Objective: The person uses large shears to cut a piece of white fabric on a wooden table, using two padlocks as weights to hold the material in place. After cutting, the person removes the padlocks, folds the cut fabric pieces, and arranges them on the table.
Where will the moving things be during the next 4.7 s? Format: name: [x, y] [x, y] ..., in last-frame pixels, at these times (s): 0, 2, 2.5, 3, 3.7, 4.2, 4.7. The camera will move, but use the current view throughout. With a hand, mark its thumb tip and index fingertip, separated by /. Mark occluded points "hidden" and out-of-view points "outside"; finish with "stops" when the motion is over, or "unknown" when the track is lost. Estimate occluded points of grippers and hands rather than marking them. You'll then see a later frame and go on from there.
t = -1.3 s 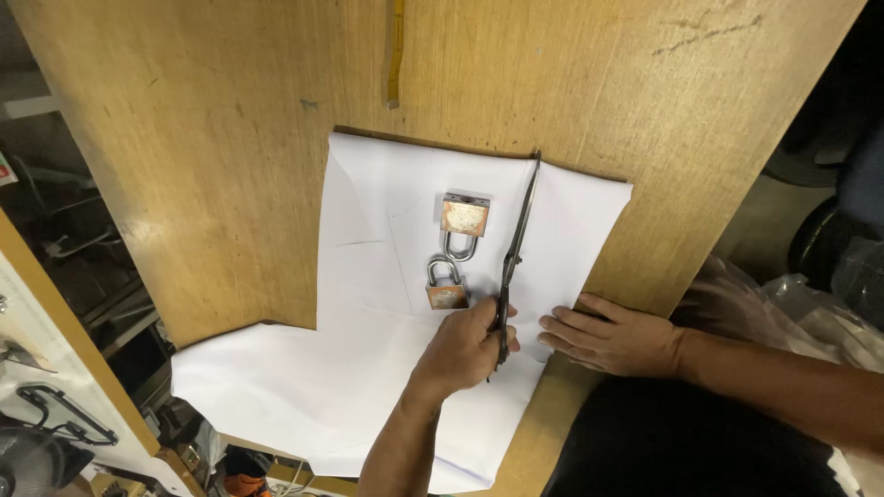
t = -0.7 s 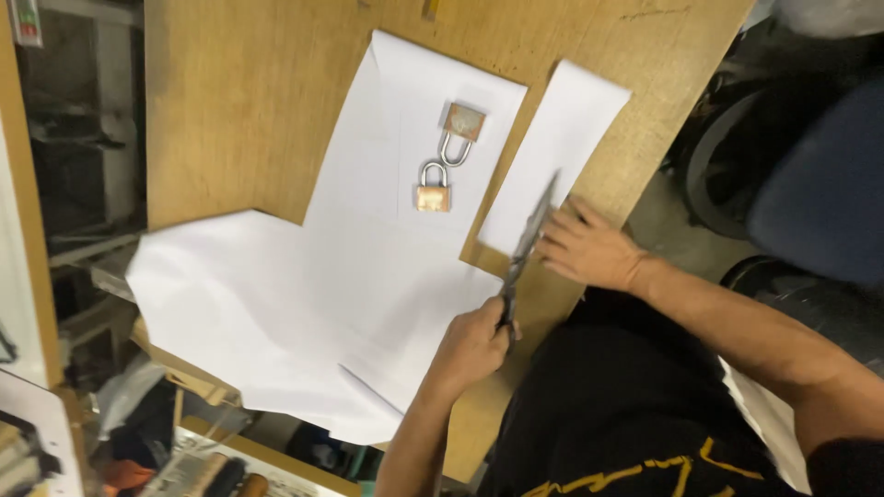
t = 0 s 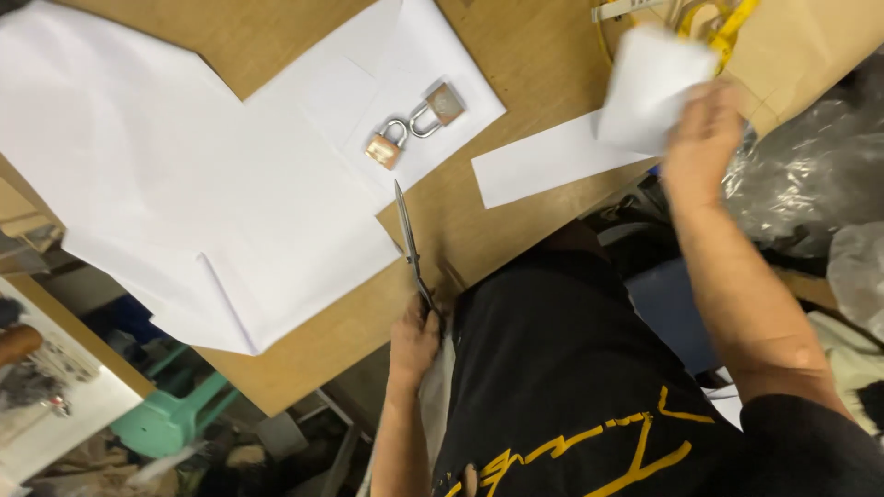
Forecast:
large metal shears: [413, 257] [474, 273] [483, 262] [499, 195] [492, 189] [472, 209] [485, 187]
left hand: [432, 312]/[432, 303] [516, 304]/[514, 310] [506, 308]/[496, 313] [517, 249]/[507, 253] [490, 247]/[485, 249] [476, 259]/[463, 253] [485, 241]/[479, 240]
right hand: [697, 100]/[690, 99] outside [530, 83]/[519, 71] [488, 94]/[469, 75] stops

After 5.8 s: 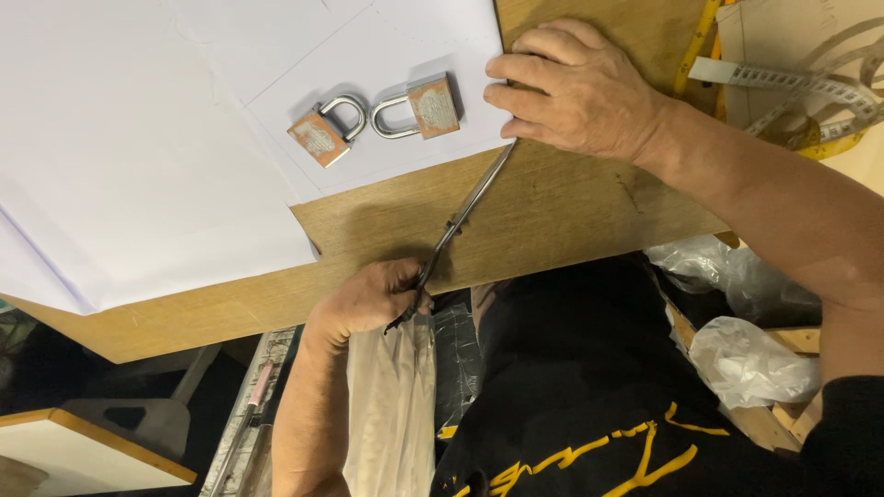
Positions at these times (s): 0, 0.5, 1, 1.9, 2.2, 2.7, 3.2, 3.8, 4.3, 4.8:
large metal shears: [453, 228] [453, 226] [473, 267] [355, 297] [352, 287] [349, 280] [351, 261] [354, 260] [357, 257] [344, 244]
left hand: [414, 295]/[426, 305] [412, 294]/[418, 300] [428, 321]/[431, 319] [390, 342]/[372, 344] [385, 332]/[368, 332] [386, 336]/[379, 335] [388, 319]/[393, 316] [393, 318]/[401, 313] [394, 317]/[401, 314] [384, 306]/[394, 296]
right hand: [497, 132]/[490, 92] [500, 133]/[492, 93] [498, 134]/[489, 96] [474, 236]/[460, 212] [397, 218]/[352, 160] [331, 174]/[271, 105] [334, 173]/[274, 106] [332, 175]/[270, 96] [336, 171]/[267, 97] [337, 170]/[266, 94]

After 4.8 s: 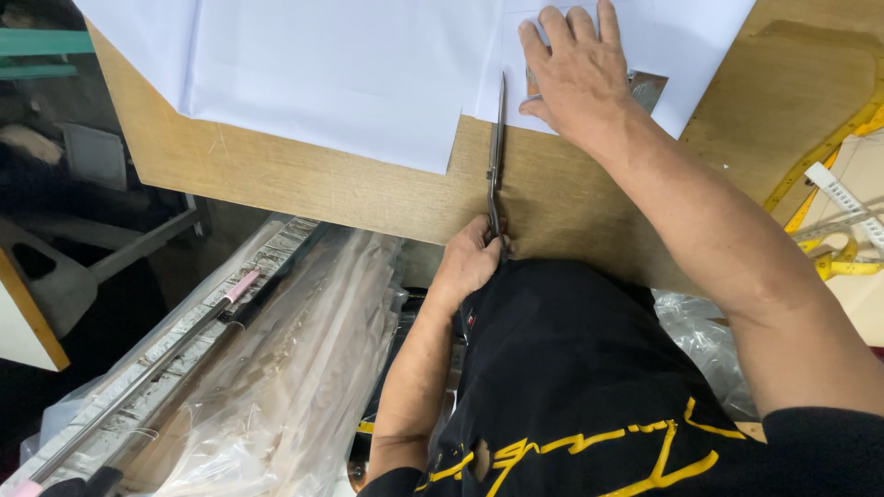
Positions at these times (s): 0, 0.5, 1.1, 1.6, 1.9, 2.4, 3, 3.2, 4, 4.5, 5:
large metal shears: [493, 174] [493, 172] [495, 158] [496, 142] [497, 142] [497, 123] [500, 123] [500, 122] [428, 76] outside outside
left hand: [499, 240]/[505, 238] [500, 236]/[506, 233] [499, 227]/[508, 222] [504, 210]/[506, 212] [504, 210]/[510, 211] [506, 193]/[501, 200] [504, 197]/[513, 195] [504, 199]/[513, 198] [381, 138]/[392, 140] [333, 11]/[329, 24] outside/[330, 6]
right hand: [523, 113]/[530, 22] [523, 111]/[528, 21] [523, 112]/[529, 20] [522, 112]/[530, 11] [523, 110]/[532, 11] [524, 111]/[532, 9] [523, 112]/[532, 9] [521, 114]/[532, 10] [529, 99]/[540, 13] [563, 57]/outside [559, 64]/outside

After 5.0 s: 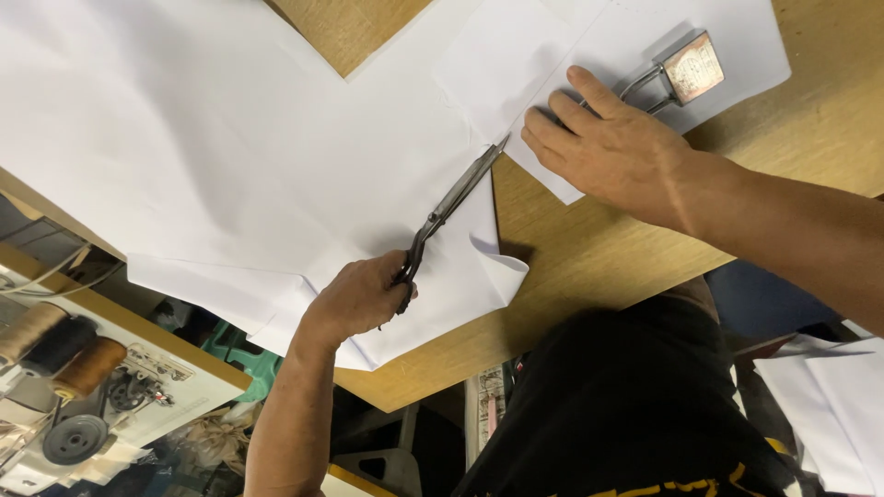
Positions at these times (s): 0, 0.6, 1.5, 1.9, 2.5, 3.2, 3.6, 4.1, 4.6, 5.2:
large metal shears: [435, 220] [434, 215] [450, 204] [467, 189] [479, 175] [489, 164] [500, 150] [514, 132] [512, 132] [525, 119]
left hand: [400, 288]/[403, 294] [390, 280]/[400, 285] [408, 271]/[425, 271] [429, 261]/[435, 266] [443, 248]/[446, 250] [450, 239]/[461, 240] [455, 226]/[469, 228] [480, 209]/[485, 213] [471, 207]/[486, 208] [486, 198]/[504, 192]
right hand: [585, 151]/[525, 123] [605, 152]/[532, 126] [604, 169]/[615, 41] [605, 167]/[614, 42] [610, 165]/[619, 40] [615, 163]/[624, 43] [614, 161]/[622, 44] [616, 162]/[618, 43] [620, 162]/[617, 48] [623, 161]/[621, 48]

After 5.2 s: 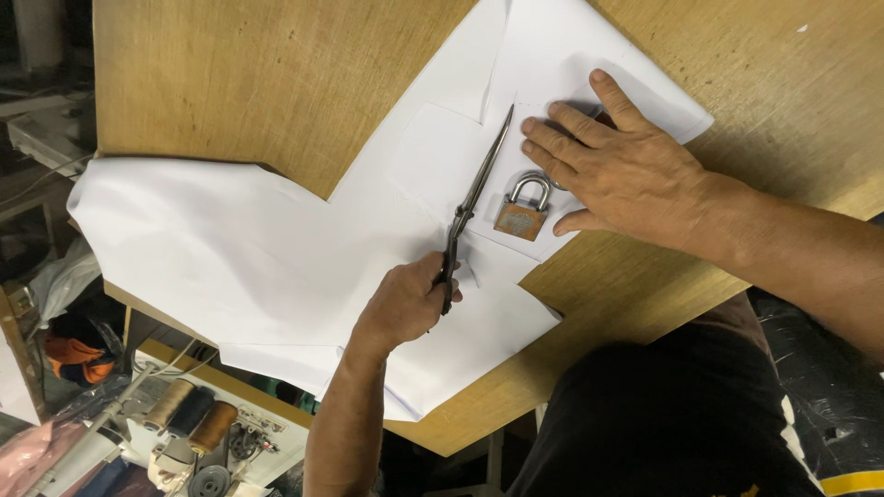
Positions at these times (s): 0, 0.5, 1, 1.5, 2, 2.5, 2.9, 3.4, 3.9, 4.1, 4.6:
large metal shears: [463, 213] [469, 200] [470, 200] [488, 216] [605, 188] [624, 172] [595, 147] [553, 121] [546, 288] [497, 337] [442, 338]
left hand: [436, 287]/[460, 273] [443, 276]/[459, 273] [441, 277]/[462, 276] [499, 300]/[488, 298] [669, 257]/[680, 247] [700, 217]/[708, 216] [681, 198]/[686, 189] [644, 162]/[651, 157] [627, 340]/[623, 335] [567, 372]/[557, 344] [498, 372]/[489, 342]
right hand: [559, 231]/[525, 143] [558, 229]/[525, 145] [558, 224]/[528, 139] [580, 206]/[556, 136] [601, 78]/[577, 49] [606, 79]/[571, 47] [606, 76]/[572, 47] [600, 76]/[572, 47] [559, 128]/[544, 103] [467, 256]/[457, 185] [440, 226]/[444, 195]

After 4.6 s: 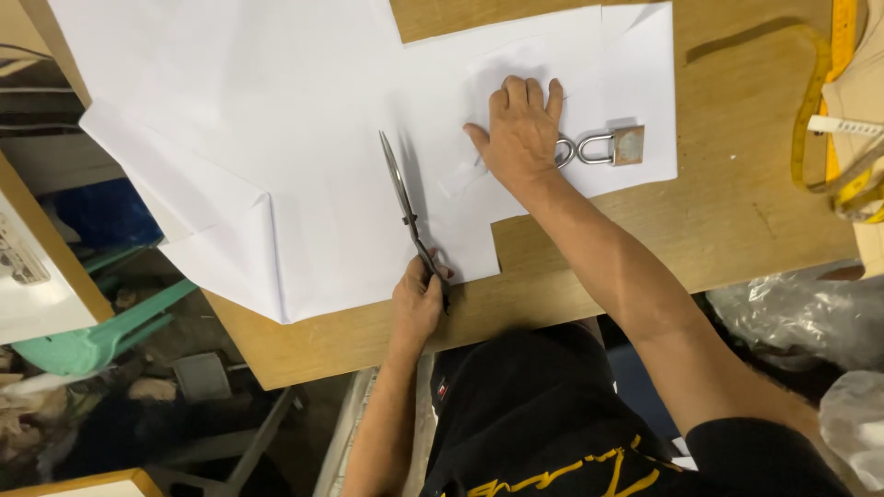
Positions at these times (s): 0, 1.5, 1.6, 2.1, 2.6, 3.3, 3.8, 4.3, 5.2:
large metal shears: [410, 220] [371, 228] [351, 236] [300, 259] [272, 261] [428, 174] [451, 184] stops
large white fabric sheet: [304, 138] [304, 138] [304, 138] [285, 119] [218, 110] [243, 88] stops
smaller rusty padlock: [555, 155] [555, 155] [555, 155] [555, 155] [555, 155] [555, 155] [555, 155] [564, 170] [733, 237]
small white square scrap: [508, 80] [706, 300] hidden hidden hidden hidden hidden hidden hidden
left hand: [437, 276]/[437, 253] [401, 279]/[396, 251] [387, 282]/[380, 259] [336, 294]/[320, 289] [319, 296]/[301, 273] [419, 231]/[407, 220] [507, 184]/[506, 162] [514, 165]/[503, 144] [527, 181]/[524, 185]
right hand: [471, 129]/[502, 102] [620, 270]/[635, 263] [536, 255]/[551, 237] [422, 134]/[423, 103] [368, 197]/[369, 169] [603, 247]/[623, 230] [596, 212]/[615, 193] [555, 195]/[576, 169] [672, 239]/[723, 218]

